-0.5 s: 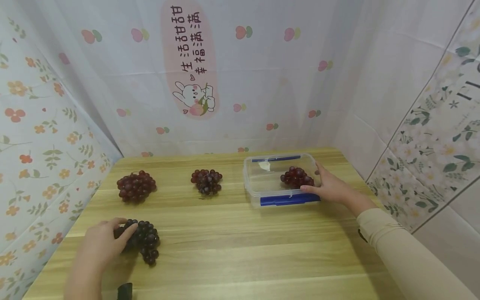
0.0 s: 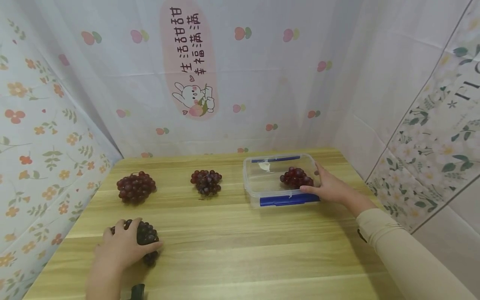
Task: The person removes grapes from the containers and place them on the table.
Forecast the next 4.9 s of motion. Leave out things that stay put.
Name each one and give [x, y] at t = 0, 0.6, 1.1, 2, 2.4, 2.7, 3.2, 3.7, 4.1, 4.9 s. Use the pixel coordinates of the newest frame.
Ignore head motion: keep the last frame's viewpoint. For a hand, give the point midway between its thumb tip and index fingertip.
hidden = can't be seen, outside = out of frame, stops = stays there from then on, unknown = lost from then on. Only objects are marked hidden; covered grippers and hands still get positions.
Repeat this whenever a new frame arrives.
large bunch of black grapes: [143, 238] [125, 239] [114, 242] [107, 247] stops
left hand: [153, 232] [123, 241] [116, 245] [135, 213] [180, 186] [223, 173] [294, 176] [318, 180] [304, 181] [289, 182]

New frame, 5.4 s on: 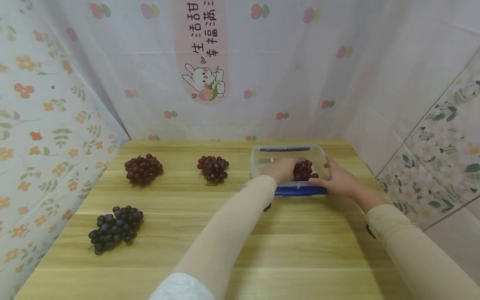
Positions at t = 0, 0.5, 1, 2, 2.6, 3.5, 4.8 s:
bunch of red grapes: [301, 171] [301, 171] [300, 170] [297, 158] [283, 150] [228, 169] hidden
left hand: [302, 171] [299, 171] [300, 171] [298, 151] [283, 142] [223, 167] unknown

